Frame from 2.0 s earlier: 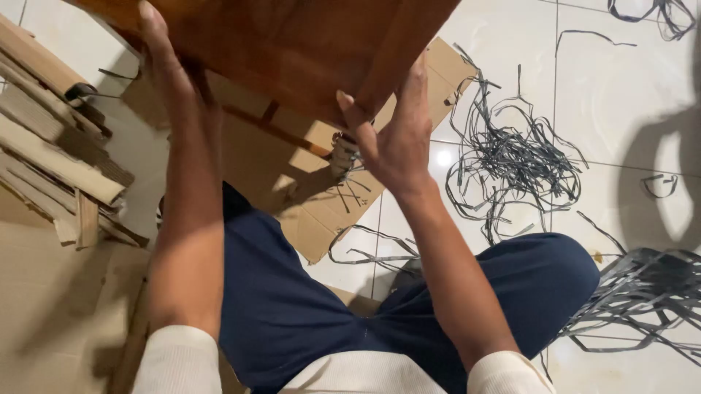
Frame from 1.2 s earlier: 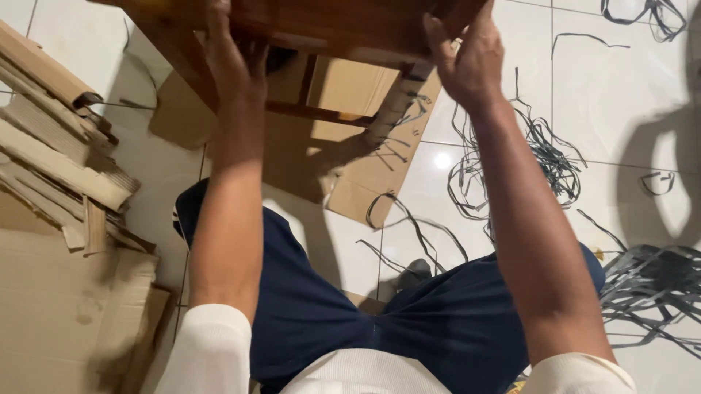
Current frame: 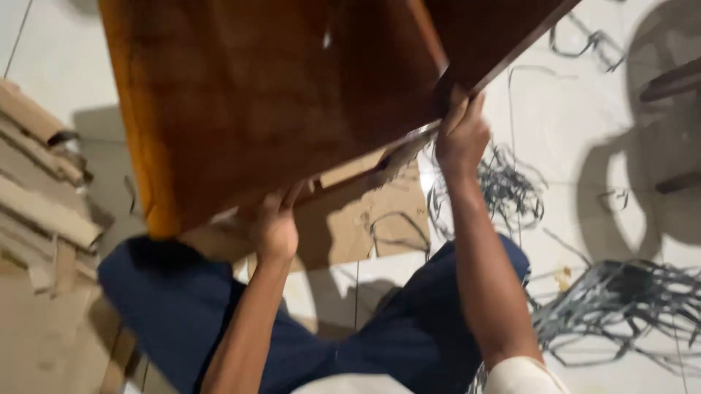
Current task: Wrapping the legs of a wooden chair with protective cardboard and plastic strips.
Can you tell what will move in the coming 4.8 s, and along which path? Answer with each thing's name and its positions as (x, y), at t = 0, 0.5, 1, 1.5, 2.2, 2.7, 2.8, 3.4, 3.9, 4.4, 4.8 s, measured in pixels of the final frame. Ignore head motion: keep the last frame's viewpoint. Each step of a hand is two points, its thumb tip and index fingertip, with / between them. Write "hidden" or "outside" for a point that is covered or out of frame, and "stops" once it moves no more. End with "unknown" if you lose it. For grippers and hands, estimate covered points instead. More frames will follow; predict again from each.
glossy brown wooden chair: (290, 93) (284, 41) (278, 23) (262, 85) (264, 146) stops
long looped black plastic strip: (407, 219) (407, 219) (407, 219) (407, 219) (400, 229) (413, 251) (414, 255) (389, 232) stops
left hand: (271, 202)/(265, 183) (245, 159)/(218, 139) (245, 116)/(226, 101) (257, 150)/(233, 136) (370, 238)/(364, 227) (385, 261)/(384, 247) (384, 261)/(383, 247) (357, 254)/(353, 245) (320, 257)/(319, 254) (276, 253)/(274, 255) (167, 232)/(155, 231)
right hand: (462, 92)/(464, 86) (434, 63)/(437, 60) (429, 33)/(427, 33) (387, 223)/(391, 212) (370, 267)/(375, 265) (445, 302)/(458, 309) (459, 305)/(473, 311) (379, 249)/(379, 242) (333, 252)/(332, 243) (323, 268)/(305, 253) (320, 270)/(299, 243)

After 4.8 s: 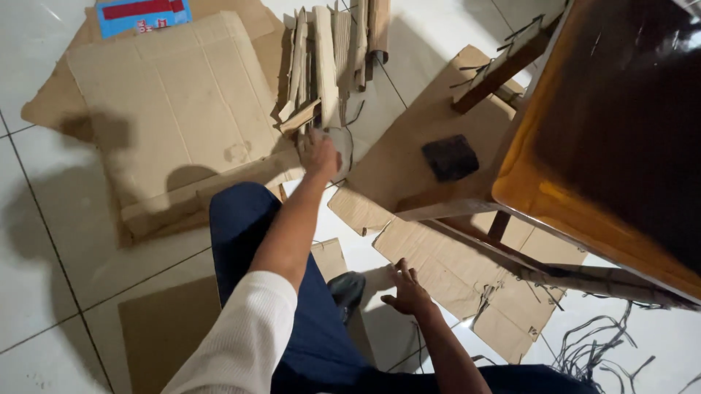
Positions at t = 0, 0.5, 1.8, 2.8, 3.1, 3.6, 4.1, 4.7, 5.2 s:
folded cardboard strip: hidden hidden (397, 221) (457, 260) (463, 267) (448, 259) (443, 240) (462, 235) (468, 238)
bunch of narrow cardboard strips: (296, 82) (294, 80) (397, 234) (431, 242) stops
long curled cardboard strip: (326, 66) (326, 66) (352, 187) (380, 111) stops
left hand: (335, 153)/(329, 143) (304, 132)/(288, 111) (414, 277)/(417, 281) (461, 291)/(460, 284) (462, 296)/(463, 291) (455, 282)/(450, 278) (445, 254)/(440, 255) (474, 246)/(475, 229) (463, 243)/(469, 221)
right hand: (384, 301)/(391, 265) (374, 290)/(387, 252) (417, 269)/(421, 258) (468, 316)/(480, 309) (481, 322)/(494, 321) (486, 311)/(501, 305) (511, 281)/(525, 272) (512, 259)/(517, 251) (477, 313)/(490, 302)

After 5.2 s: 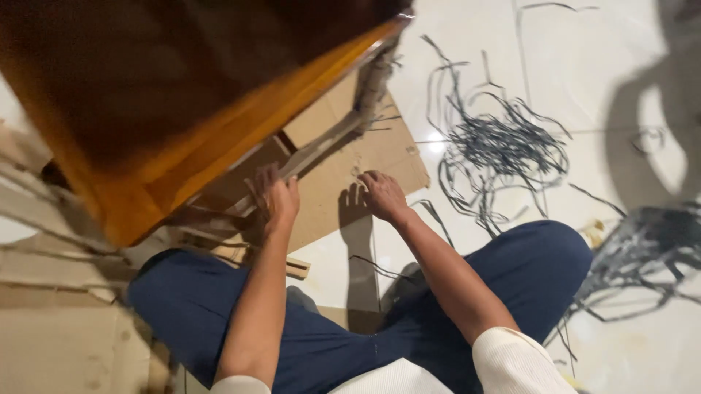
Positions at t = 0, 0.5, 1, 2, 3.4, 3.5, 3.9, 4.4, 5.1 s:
short black plastic strip: hidden (449, 185) (451, 187) (387, 184) (355, 166) (355, 166) (368, 178) (367, 177) (368, 186)
left hand: (294, 177)/(275, 162) (366, 196)/(366, 185) (376, 216)/(375, 208) (386, 189)/(386, 184) (358, 168)/(355, 170) (362, 170)/(358, 172) (369, 173)/(367, 177) (353, 166)/(353, 171) (354, 165)/(358, 170)
right hand: (363, 194)/(359, 177) (436, 214)/(445, 205) (444, 213)/(444, 214) (395, 195)/(394, 190) (390, 205)/(390, 201) (393, 193)/(394, 188) (375, 198)/(385, 186) (387, 185)/(391, 195) (384, 186)/(386, 204)

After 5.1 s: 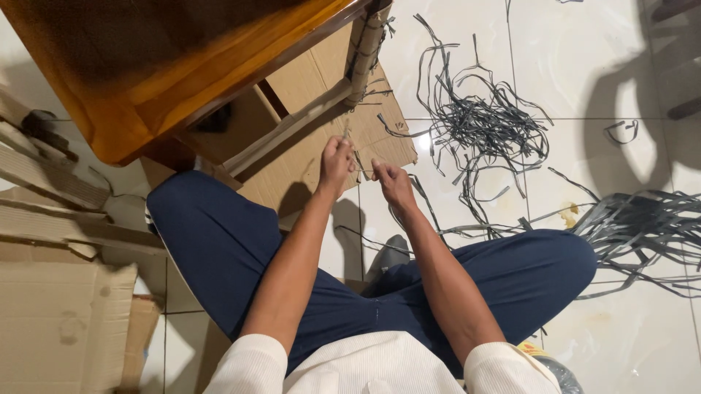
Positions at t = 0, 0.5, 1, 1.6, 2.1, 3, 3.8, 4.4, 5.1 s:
folded cardboard strip: (287, 128) (287, 128) (287, 128) (277, 137) (273, 140) (268, 164) (270, 161) (268, 178) (272, 174)
short black plastic strip: (359, 162) (363, 148) (354, 155) (362, 149) (344, 127) (341, 119) (345, 121) (347, 122) (341, 127)
left hand: (347, 140)/(350, 145) (363, 152)/(365, 157) (352, 150)/(347, 150) (336, 113)/(330, 85) (338, 109)/(329, 97) (333, 100)/(326, 95) (330, 120)/(330, 110) (322, 138)/(313, 126) (331, 120)/(323, 111)
right hand: (375, 161)/(376, 180) (374, 159)/(377, 154) (363, 157)/(362, 165) (369, 150)/(370, 159) (353, 118)/(347, 118) (344, 120)/(339, 129) (336, 94)/(338, 92) (367, 110)/(354, 118) (341, 129)/(339, 133)

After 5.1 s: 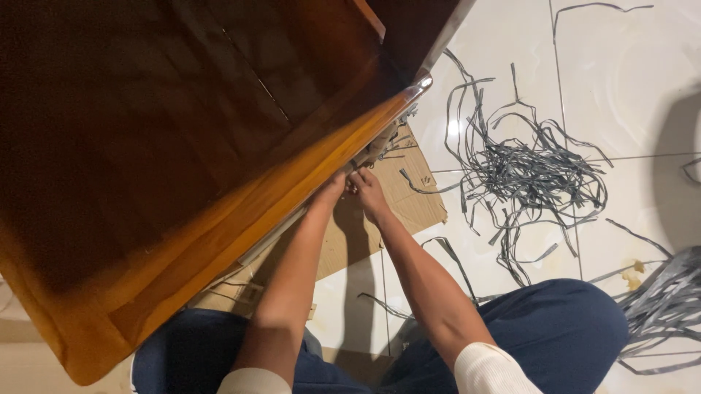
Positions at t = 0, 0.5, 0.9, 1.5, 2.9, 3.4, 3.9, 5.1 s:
left hand: (341, 163)/(333, 152) (348, 160)/(340, 147) (343, 170)/(348, 155) (345, 172)/(345, 159) (345, 160)/(339, 152) (341, 160)/(337, 151) (357, 169)/(358, 169) (352, 164)/(349, 152)
right hand: (352, 174)/(350, 178) (360, 176)/(363, 180) (356, 176)/(359, 175) (357, 168)/(359, 164) (350, 169)/(348, 168) (360, 166)/(358, 170) (364, 160)/(361, 165) (354, 165)/(356, 166)

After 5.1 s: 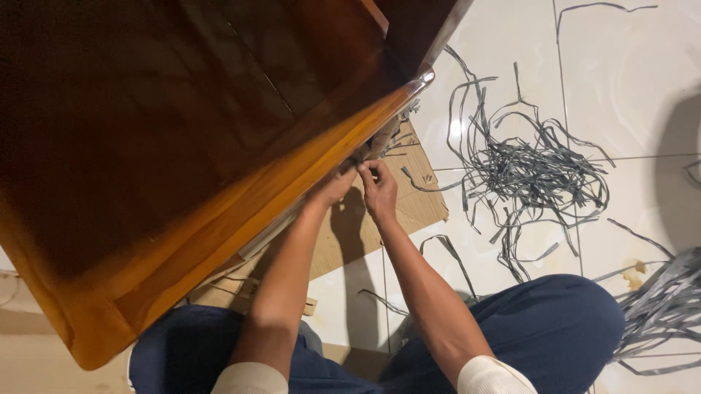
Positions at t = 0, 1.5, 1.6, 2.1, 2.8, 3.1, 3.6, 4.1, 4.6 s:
folded cardboard strip: (283, 221) (282, 223) (282, 224) (281, 224) (284, 223) (284, 225) (281, 219) (287, 205) (296, 196)
left hand: (358, 165)/(355, 153) (346, 157)/(341, 150) (343, 160)/(337, 149) (355, 162)/(352, 155) (346, 162)/(342, 151) (346, 167)/(341, 151) (344, 159)/(339, 145) (336, 149)/(334, 140) (389, 231)/(391, 224)
right hand: (361, 166)/(363, 167) (360, 170)/(358, 174) (363, 167)/(360, 171) (363, 167)/(358, 167) (362, 172)/(366, 174) (364, 177)/(367, 177) (371, 187)/(374, 189) (394, 215)/(395, 218) (412, 219)/(413, 222)

